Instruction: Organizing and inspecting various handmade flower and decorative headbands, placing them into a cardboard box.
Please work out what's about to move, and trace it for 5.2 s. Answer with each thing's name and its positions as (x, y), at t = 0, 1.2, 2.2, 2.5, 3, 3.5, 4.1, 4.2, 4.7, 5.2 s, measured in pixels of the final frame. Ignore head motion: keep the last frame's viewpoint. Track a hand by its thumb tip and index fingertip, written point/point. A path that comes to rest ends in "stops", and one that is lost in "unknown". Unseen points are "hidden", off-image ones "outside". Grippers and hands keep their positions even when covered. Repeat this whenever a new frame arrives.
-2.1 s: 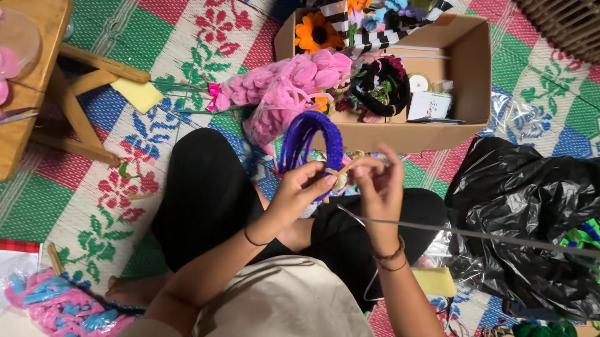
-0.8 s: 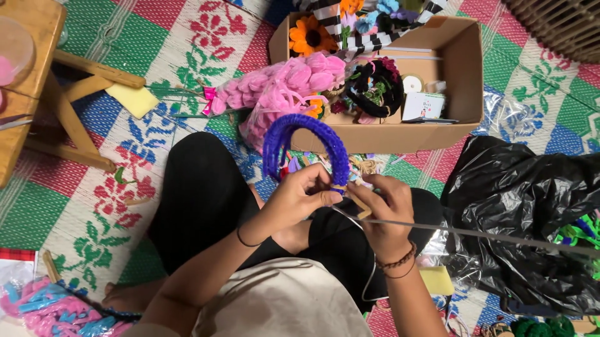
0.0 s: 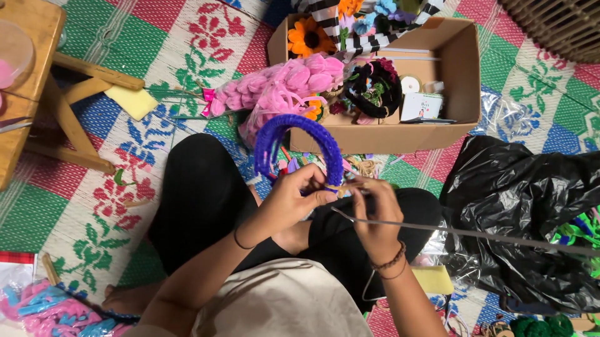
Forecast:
purple pipe cleaner bundle: (302, 126) (313, 139) (323, 131) (355, 164) (333, 159) (298, 142) (291, 140) (291, 141) (297, 144) (294, 146)
short tan pipe cleaner tie: (340, 189) (338, 193) (347, 204) hidden hidden hidden hidden hidden hidden hidden
left hand: (335, 198)/(325, 188) (336, 201)/(329, 196) (340, 215)/(336, 198) (331, 223)/(336, 203) (341, 194)/(322, 171) (303, 165)/(287, 152) (283, 160)/(277, 157) (285, 160)/(276, 157) (286, 165)/(280, 159) (288, 167)/(279, 158)
right hand: (350, 187)/(359, 184) (345, 196)/(343, 193) (384, 180)/(348, 172) (352, 182)/(343, 187) (307, 205)/(300, 182) (355, 165)/(355, 164) (321, 171)/(317, 166) (315, 169)/(313, 164) (300, 190)/(294, 182) (319, 171)/(322, 170)

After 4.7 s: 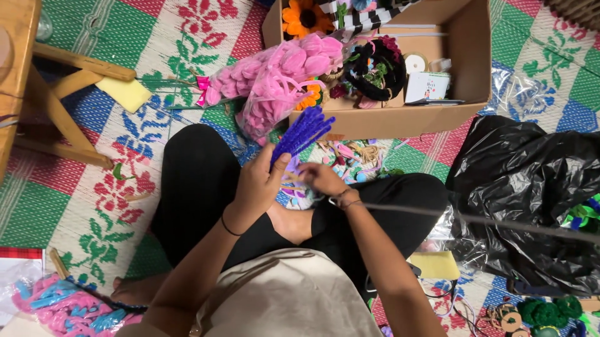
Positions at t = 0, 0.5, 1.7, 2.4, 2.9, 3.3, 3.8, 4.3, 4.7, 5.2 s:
purple pipe cleaner bundle: (300, 135) (297, 137) (279, 138) (294, 140) (314, 139) (325, 150) (346, 203) (346, 200) (346, 196) (345, 189)
short tan pipe cleaner tie: hidden hidden hidden hidden hidden hidden hidden (291, 234) (295, 230) (297, 224)
short tan pipe cleaner tie: hidden hidden hidden (324, 159) (328, 164) (339, 164) (339, 195) (326, 187) (326, 182) (324, 174)
left hand: (290, 158)/(283, 151) (291, 159)/(282, 149) (275, 157)/(270, 154) (298, 160)/(288, 161) (325, 167)/(307, 159) (331, 175)/(321, 160) (324, 207)/(328, 210) (321, 199)/(326, 205) (331, 201)/(324, 196) (336, 187)/(321, 178)
right hand: (305, 180)/(299, 172) (325, 160)/(328, 158) (315, 153)/(321, 148) (327, 167)/(328, 157) (342, 165)/(345, 158) (368, 161)/(349, 158) (363, 163)/(345, 175) (323, 198)/(325, 189) (333, 191)/(335, 189) (337, 194)/(334, 172)

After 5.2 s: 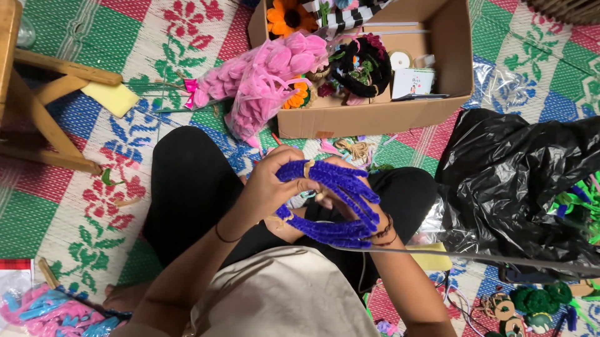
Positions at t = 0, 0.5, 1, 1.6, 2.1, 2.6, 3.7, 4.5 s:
purple pipe cleaner bundle: (330, 183) (327, 187) (332, 201) (329, 210) (327, 217) (324, 224) (320, 251) (319, 233)
short tan pipe cleaner tie: (308, 169) (304, 175) hidden hidden hidden hidden (317, 215) hidden
left hand: (320, 181)/(305, 174) (314, 192)/(309, 155) (313, 184)/(316, 171) (309, 185)/(310, 176) (313, 196)/(315, 185) (307, 207)/(311, 196) (312, 241)/(321, 235) (312, 216)/(313, 203)
right hand: (322, 188)/(319, 167) (321, 180)/(316, 184) (305, 194)/(310, 181) (299, 186)/(300, 187) (308, 187)/(301, 191) (313, 198)/(307, 195) (316, 220)/(307, 217) (315, 217)/(315, 203)

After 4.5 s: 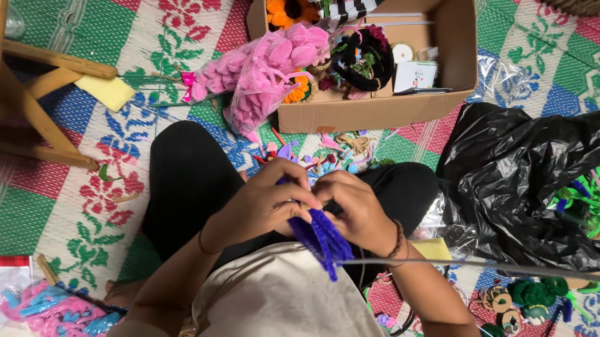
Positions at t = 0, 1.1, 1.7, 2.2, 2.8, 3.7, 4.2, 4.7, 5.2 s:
purple pipe cleaner bundle: (319, 234) (323, 238) (328, 251) (321, 275) (318, 269) (307, 270) (301, 272) (309, 267) (327, 278)
short tan pipe cleaner tie: hidden (314, 206) (312, 201) (327, 240) hidden hidden hidden (307, 227) (317, 233)
left hand: (311, 217)/(312, 204) (307, 226)/(312, 216) (306, 234)/(311, 219) (307, 264)/(322, 259) (308, 252)/(317, 244) (301, 255)/(311, 252) (288, 251)/(296, 254) (297, 247)/(301, 243) (311, 244)/(307, 239)
right hand: (315, 218)/(315, 204) (309, 210)/(305, 207) (313, 219)/(308, 212) (322, 241)/(315, 243) (319, 240)/(327, 237) (304, 243)/(300, 242) (306, 244)/(293, 242) (309, 241)/(300, 230) (317, 240)/(317, 234)

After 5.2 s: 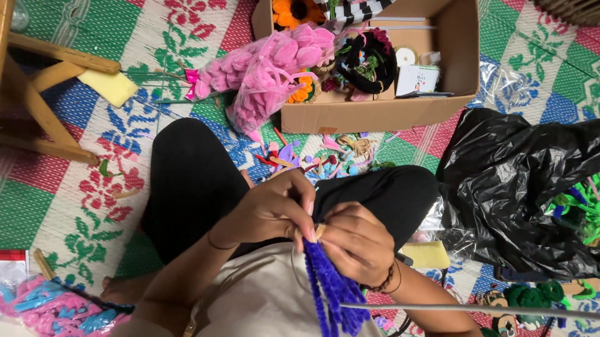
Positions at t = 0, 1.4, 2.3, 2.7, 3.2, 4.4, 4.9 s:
purple pipe cleaner bundle: (328, 276) (335, 157) (303, 169) (328, 165) (344, 177) (403, 67) (406, 66)
short tan pipe cleaner tie: hidden (311, 193) (326, 176) (361, 176) (376, 178) hidden hidden
short tan pipe cleaner tie: (319, 231) (290, 148) (284, 138) (306, 132) (316, 153) hidden hidden
left hand: (313, 242)/(309, 237) (302, 153)/(298, 140) (283, 133)/(282, 136) (329, 192)/(332, 174) (351, 217)/(352, 209) (322, 198)/(326, 185) (316, 173)/(320, 163)
right hand: (319, 238)/(319, 232) (377, 169)/(364, 150) (338, 162)/(336, 162) (361, 158)/(355, 154) (378, 155)/(369, 149) (407, 79)/(406, 77) (420, 109)/(415, 104)

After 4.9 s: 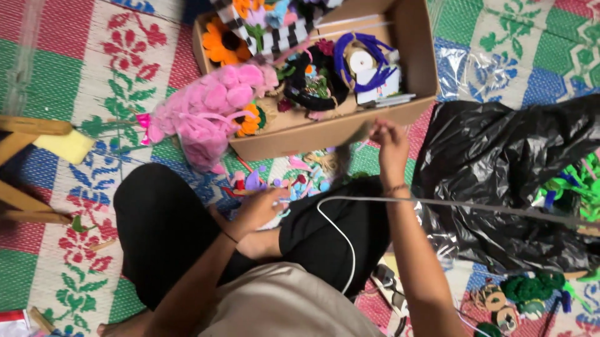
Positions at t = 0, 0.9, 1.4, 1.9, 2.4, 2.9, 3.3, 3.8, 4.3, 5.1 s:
open cardboard box: (322, 75) (325, 93) (322, 92) (319, 87) (319, 93) stops
left hand: (283, 207)/(287, 195) (273, 126)/(283, 131) (266, 117)/(278, 127) (263, 110)/(272, 115) (288, 158)/(293, 151) (327, 157)/(325, 146) (313, 180)/(319, 175) (303, 156)/(312, 147) (322, 178)/(315, 169) (304, 73)/(302, 52)
right hand: (384, 128)/(378, 122) (365, 191)/(362, 187) stops

